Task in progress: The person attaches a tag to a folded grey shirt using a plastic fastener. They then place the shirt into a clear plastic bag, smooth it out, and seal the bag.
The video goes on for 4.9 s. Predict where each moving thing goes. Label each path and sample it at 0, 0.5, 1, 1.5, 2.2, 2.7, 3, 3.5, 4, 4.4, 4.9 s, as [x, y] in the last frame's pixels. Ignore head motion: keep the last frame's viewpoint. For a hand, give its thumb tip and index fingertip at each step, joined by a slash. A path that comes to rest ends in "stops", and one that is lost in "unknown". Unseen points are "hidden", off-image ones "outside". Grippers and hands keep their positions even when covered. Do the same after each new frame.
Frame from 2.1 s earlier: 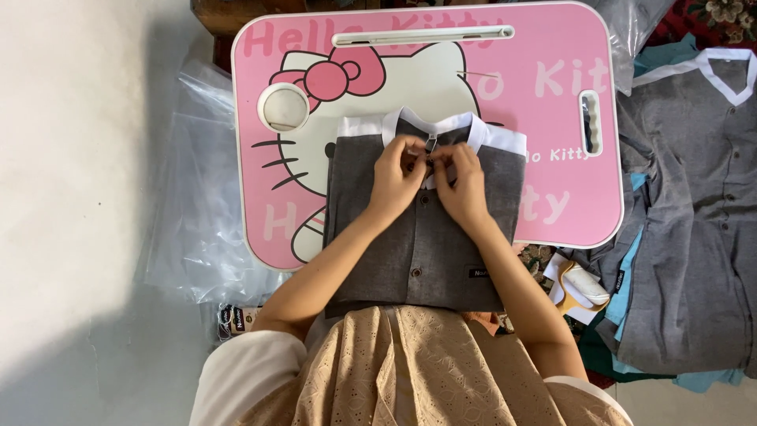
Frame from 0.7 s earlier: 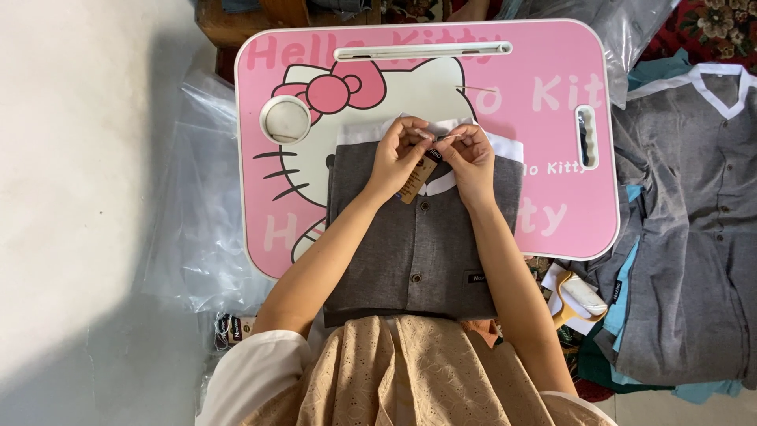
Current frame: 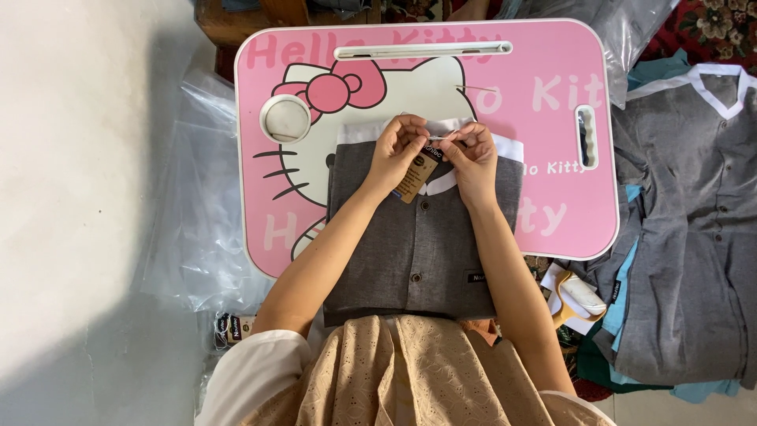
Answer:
left hand: [424, 136]/[424, 120] [432, 145]/[429, 128] [432, 147]/[434, 122] [434, 147]/[437, 139] [431, 143]/[432, 140] [434, 153]/[435, 150] [434, 153]/[435, 150] [431, 149]/[432, 146] [433, 147]/[434, 146] stops
right hand: [444, 140]/[460, 131] [452, 134]/[464, 125] [439, 145]/[465, 118] [441, 150]/[457, 122] [442, 145]/[441, 140] [444, 145]/[447, 138] [443, 147]/[453, 132] [440, 150]/[446, 135] [443, 151]/[443, 143] [446, 150]/[448, 142] [433, 160]/[438, 150]

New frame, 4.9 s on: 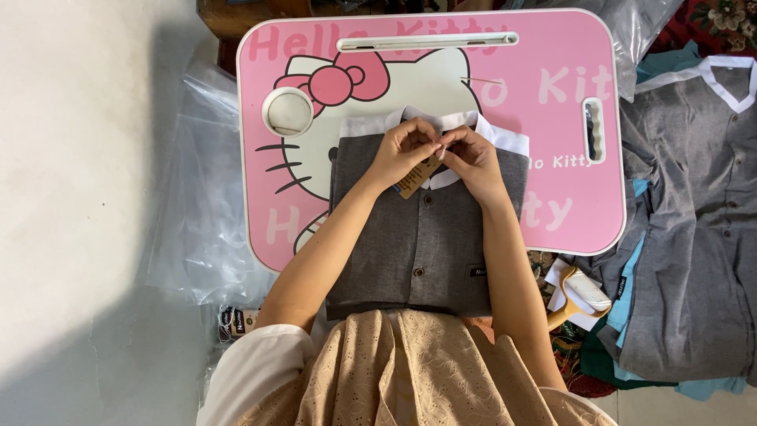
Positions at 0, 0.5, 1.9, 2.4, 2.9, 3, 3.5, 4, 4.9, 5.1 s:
folded grey shirt with white collar: [426, 220] [426, 220] [426, 220] [413, 224] [413, 218] [418, 215] [437, 138] [431, 133] [436, 137] [438, 137]
brown cardboard hang tag with fastener: [418, 174] [419, 171] [409, 184] [403, 70] stops
left hand: [439, 145]/[438, 140] [434, 140]/[431, 136] [433, 188]/[444, 164] [427, 247]/[399, 203] [430, 239]/[398, 195] [434, 231]/[403, 186] [443, 137]/[417, 97] [444, 125]/[409, 86] [239, 233]/[229, 216] [205, 229]/[206, 224]
right hand: [435, 154]/[440, 144] [449, 138]/[445, 136] [454, 233]/[475, 188] [440, 208]/[452, 179] [493, 79]/[494, 73] [512, 67]/[506, 63] [300, 90]/[296, 90] [433, 105]/[451, 67] [456, 129]/[479, 94] [459, 131]/[485, 97]

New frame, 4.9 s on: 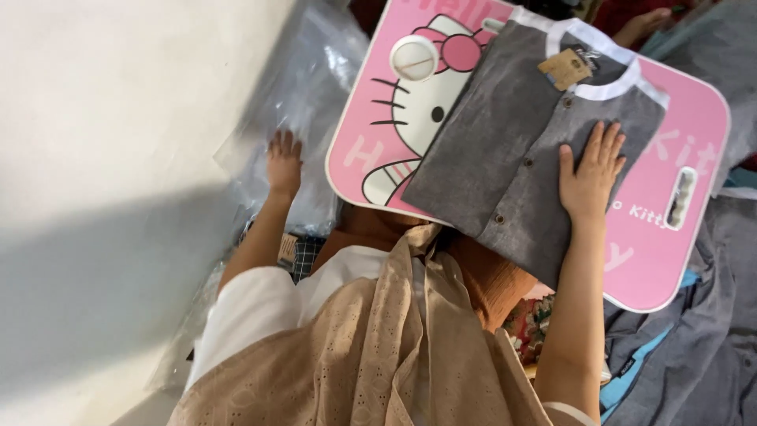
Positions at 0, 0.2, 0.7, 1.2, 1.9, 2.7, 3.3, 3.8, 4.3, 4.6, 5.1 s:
folded grey shirt with white collar: [538, 148] [541, 149] [561, 159] [573, 170] [587, 197] [580, 201] [593, 184] [589, 199] [664, 236] [674, 229] [614, 249]
clear plastic bag: [290, 124] [292, 116] [267, 72] [363, 94] [449, 114] [462, 55] [512, 55] [519, 47] [499, 61] [504, 64] [524, 74]
left hand: [299, 161]/[298, 141] [285, 138]/[287, 135] [145, 133]/[144, 118] unknown
right hand: [565, 147]/[602, 125] [567, 150]/[605, 130] [584, 164]/[634, 154] [596, 179]/[648, 182] [599, 237]/[641, 248] [573, 274]/[571, 256] [579, 197]/[610, 157] [578, 210]/[625, 191] [674, 290]/[702, 310] [680, 282]/[707, 308] [631, 283]/[648, 260]

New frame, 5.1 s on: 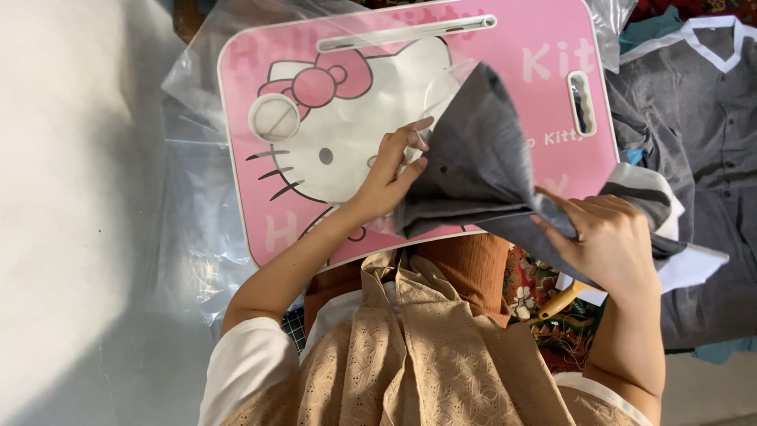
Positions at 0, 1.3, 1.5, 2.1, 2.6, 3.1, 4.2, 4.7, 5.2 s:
folded grey shirt with white collar: [520, 189] [473, 137] [443, 117] [433, 117] [426, 136] [382, 128] [386, 143] [389, 141] [404, 138]
brown cardboard hang tag with fastener: hidden hidden hidden hidden [478, 235] [437, 195] hidden [455, 187] [463, 84]
clear plastic bag: [325, 106] [443, 121] [457, 122] [438, 124] [423, 133] [390, 143] [397, 160] [402, 150] [417, 128]
left hand: [423, 165]/[425, 136] [578, 230]/[614, 223] [590, 240]/[627, 235] [575, 243]/[594, 226] [557, 272]/[574, 256] [529, 272]/[549, 261] [386, 106]/[377, 65] [363, 86]/[335, 52] [351, 152]/[323, 168]
right hand: [548, 213]/[549, 185] [495, 174]/[507, 155] [460, 135]/[481, 107] [452, 200]/[506, 158] [428, 207]/[433, 142] [380, 172]/[392, 107] [404, 243]/[394, 192] [540, 216]/[533, 167] [498, 195]/[513, 150]

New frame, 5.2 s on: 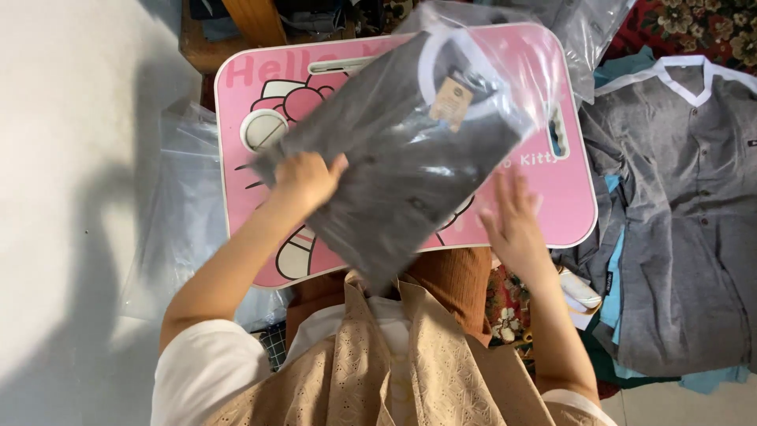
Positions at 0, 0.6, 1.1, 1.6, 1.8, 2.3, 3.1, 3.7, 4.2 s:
folded grey shirt with white collar: [396, 151] [409, 169] [417, 176] [415, 175] [412, 179] [409, 179] [411, 173] stops
brown cardboard hang tag with fastener: [452, 102] [425, 99] [427, 113] stops
clear plastic bag: [408, 142] [409, 155] [417, 165] [417, 161] [414, 168] [412, 167] stops
left hand: [345, 161]/[317, 176] [397, 110]/[378, 72] [342, 63]/[338, 63] [354, 40]/[369, 39] [360, 51]/[387, 50] [370, 61]/[391, 64] [370, 1]/outside [349, 28]/[361, 26] [358, 39]/[340, 35]
right hand: [483, 205]/[497, 162] [463, 91]/[494, 61] [453, 122]/[475, 88] [508, 49]/[501, 53] [508, 57]/[506, 54] [512, 53]/[509, 49] stops

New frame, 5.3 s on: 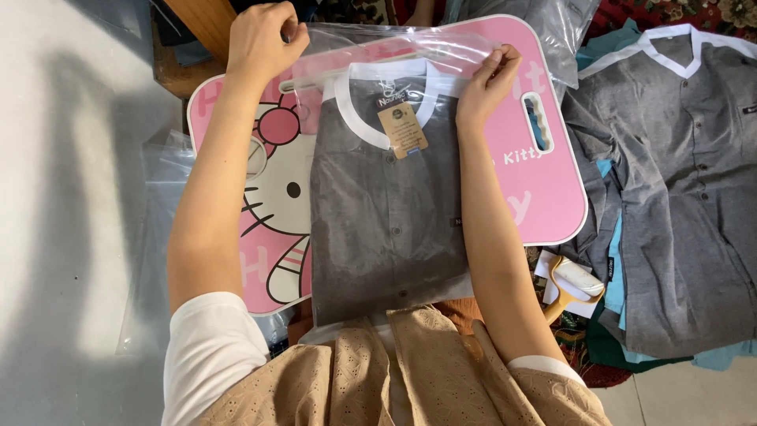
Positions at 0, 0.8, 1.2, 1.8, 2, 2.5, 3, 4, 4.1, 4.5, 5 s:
folded grey shirt with white collar: [389, 189] [390, 195] [388, 198] [396, 195] [399, 194] [405, 180] [393, 182] [397, 174] stops
brown cardboard hang tag with fastener: [402, 128] [404, 133] [400, 136] [405, 144] [414, 150] [423, 111] [413, 108] stops
clear plastic bag: [392, 174] [392, 183] [388, 183] [400, 182] [404, 177] [409, 157] [392, 163] [398, 159] stops
left hand: [298, 26]/[290, 31] [304, 60]/[302, 64] [314, 41]/[292, 43] [315, 114]/[336, 106] [329, 145]/[347, 109] [365, 101]/[342, 60] [368, 97]/[322, 46] [404, 87]/[381, 60] stops
right hand: [497, 52]/[493, 46] [493, 54]/[485, 51] [489, 60]/[483, 64] [514, 63]/[509, 51] [541, 34]/[530, 36] [556, 2]/outside [463, 113]/[499, 79] [415, 84]/[435, 58] stops

